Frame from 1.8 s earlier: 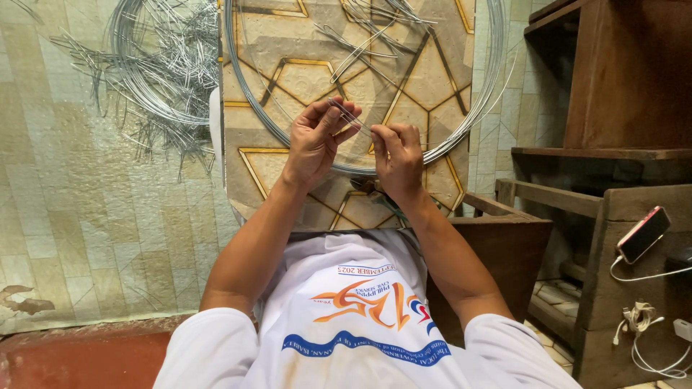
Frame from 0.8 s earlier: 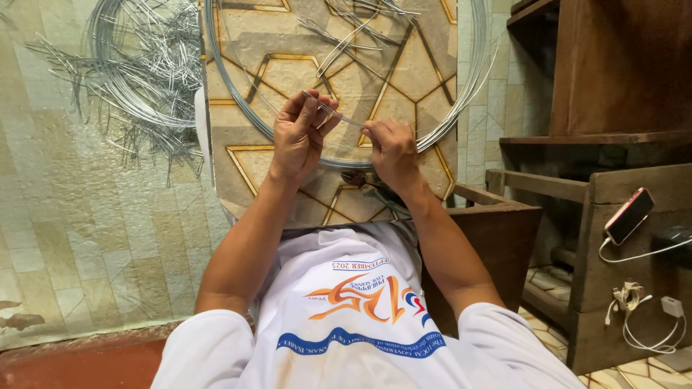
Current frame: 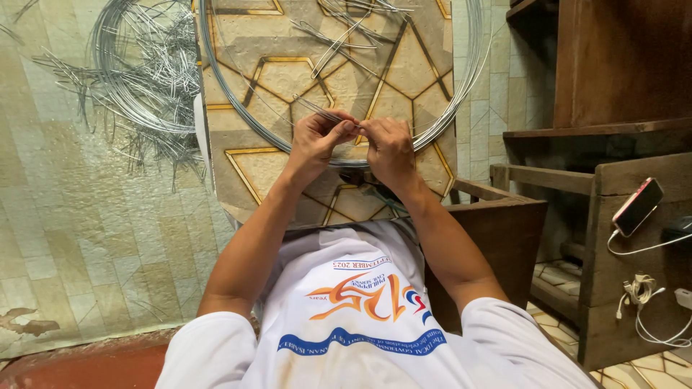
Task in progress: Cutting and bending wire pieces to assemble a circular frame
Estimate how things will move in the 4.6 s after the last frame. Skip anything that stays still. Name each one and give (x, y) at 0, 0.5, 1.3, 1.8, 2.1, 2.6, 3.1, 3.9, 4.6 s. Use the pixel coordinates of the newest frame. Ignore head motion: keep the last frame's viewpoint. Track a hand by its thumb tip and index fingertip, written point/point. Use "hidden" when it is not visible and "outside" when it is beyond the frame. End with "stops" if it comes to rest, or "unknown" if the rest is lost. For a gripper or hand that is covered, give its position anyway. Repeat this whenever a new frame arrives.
large silver wire coil: (338, 41) (338, 41) (338, 41) (338, 41) (338, 41) (338, 41) (338, 41) (347, 31) (353, 31)
small bunch of short wire pieces: (327, 113) (315, 111) (317, 112) (323, 125) (350, 153) (235, 60) (357, 96) (339, 92) (339, 92)
left hand: (355, 121)/(355, 118) (344, 119)/(344, 116) (344, 119)/(345, 118) (349, 128)/(352, 126) (366, 150)/(373, 145) (276, 62)/(275, 58) (342, 115)/(350, 97) (371, 139)/(377, 138) (376, 145)/(377, 143)
right hand: (360, 129)/(358, 128) (368, 133)/(371, 116) (374, 128)/(372, 127) (374, 131)/(371, 130) (372, 130)/(371, 132) (371, 138)/(372, 141) (370, 137)/(369, 135) (378, 139)/(424, 118) (360, 138)/(432, 115)

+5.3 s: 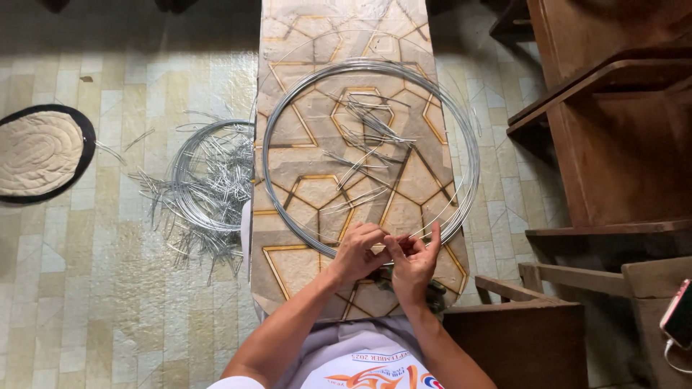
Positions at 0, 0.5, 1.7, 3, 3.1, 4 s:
left hand: (389, 248)/(385, 248) (390, 248)/(386, 247) (421, 224)/(428, 216) (439, 208)/(432, 211) (443, 207)/(433, 212) (438, 213)/(435, 213)
right hand: (386, 239)/(435, 224) (385, 237)/(406, 230) (404, 239)/(405, 237) (405, 248)/(401, 257) (403, 250)/(400, 258) (414, 253)/(412, 258)

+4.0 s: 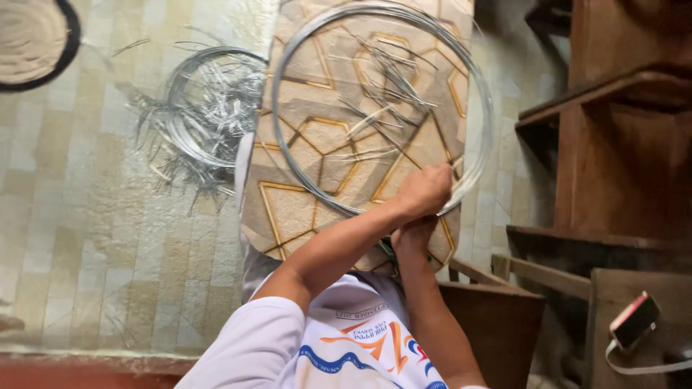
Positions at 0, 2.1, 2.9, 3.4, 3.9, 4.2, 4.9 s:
large silver wire coil: (381, 111) (382, 114) (376, 118) (378, 125) (371, 129) stops
green-handled cutting pliers: (387, 249) hidden (500, 171) (488, 205) (450, 250) (442, 262) (393, 252)
left hand: (444, 182)/(440, 182) (416, 203)/(410, 205) (391, 231)/(401, 218) (346, 223)/(343, 220) (299, 190)/(298, 184) (305, 178)/(302, 177) (347, 191)/(346, 188)
right hand: (406, 220)/(403, 224) (529, 193)/(510, 187) (499, 150)/(496, 159) (489, 190)/(485, 190) (442, 239)/(441, 236) (430, 252)/(430, 245) (384, 254)/(377, 240)

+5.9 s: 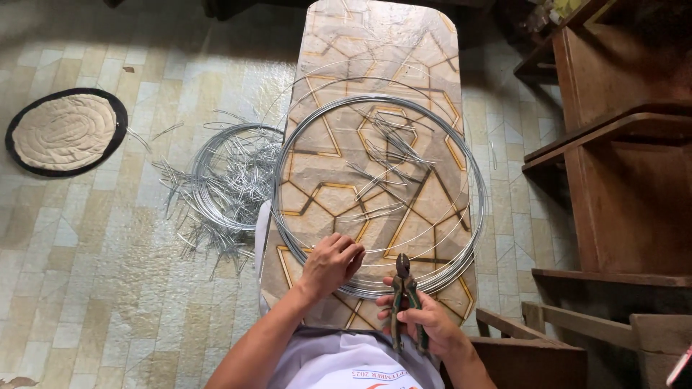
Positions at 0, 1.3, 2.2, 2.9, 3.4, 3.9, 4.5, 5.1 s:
large silver wire coil: (377, 196) (369, 189) (357, 189) (357, 191) (358, 191) (369, 192) (380, 187) (379, 188)
green-handled cutting pliers: (405, 298) (414, 289) (408, 283) (403, 279) (403, 276) (412, 283) stops
left hand: (364, 251)/(360, 251) (361, 250)/(364, 247) (360, 249)/(362, 249) (359, 248)/(363, 248) (362, 250)/(364, 249) (373, 257)/(376, 257) (392, 263)/(416, 246) (392, 262)/(415, 258)
right hand: (397, 317)/(386, 282) (407, 309)/(403, 282) (404, 303)/(401, 288) (396, 296)/(396, 280) (403, 297)/(399, 283) (400, 313)/(406, 296) (398, 303)/(412, 307) (397, 301)/(414, 310)

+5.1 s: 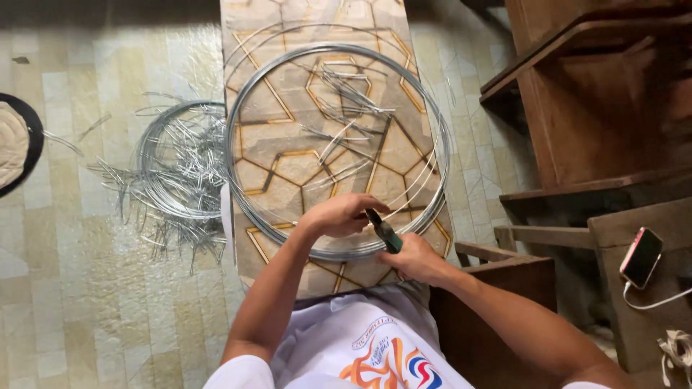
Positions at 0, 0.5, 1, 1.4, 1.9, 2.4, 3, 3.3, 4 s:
green-handled cutting pliers: (387, 234) (370, 228) (367, 226) (370, 231) (390, 243) (402, 248) (385, 266) stops
left hand: (364, 222)/(386, 214) (358, 217)/(383, 212) (356, 216)/(381, 213) (357, 217)/(382, 211) (359, 217)/(383, 213) (361, 221)/(382, 221) (360, 222)/(382, 220) (359, 225)/(381, 224) (369, 141)/(377, 136)
right hand: (376, 258)/(393, 262) (374, 256)/(388, 258) (378, 254)/(384, 254) (380, 254)/(384, 254) (386, 256)/(388, 262) (400, 265)/(409, 245) (390, 285)/(388, 251) (407, 226)/(395, 215) (390, 208)/(391, 206)

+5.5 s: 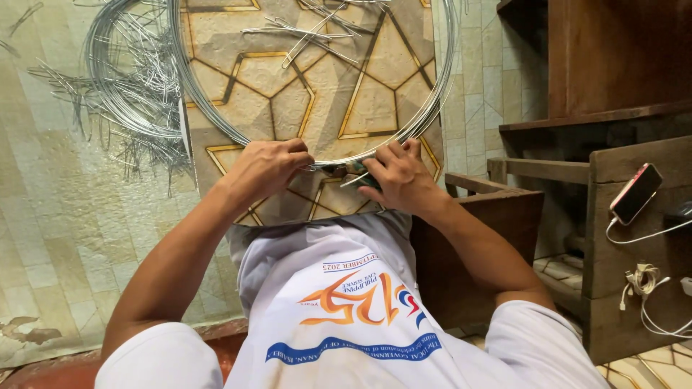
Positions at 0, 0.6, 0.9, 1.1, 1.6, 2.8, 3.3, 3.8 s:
large silver wire coil: (313, 45) (312, 26) (317, 21) (317, 21) (312, 31) (300, 33) stops
left hand: (303, 171)/(302, 168) (295, 160)/(295, 163) (263, 140)/(265, 142) (234, 122)/(237, 125) (209, 112)/(206, 91) (286, 103)/(291, 89) (289, 103)/(295, 92) (272, 102)/(278, 92)
right hand: (357, 190)/(367, 164) (399, 137)/(398, 130) (375, 150)/(372, 143) (350, 160)/(345, 154) (300, 174)/(310, 165) (298, 113)/(298, 109) (295, 112)/(296, 108) (308, 126)/(316, 101)

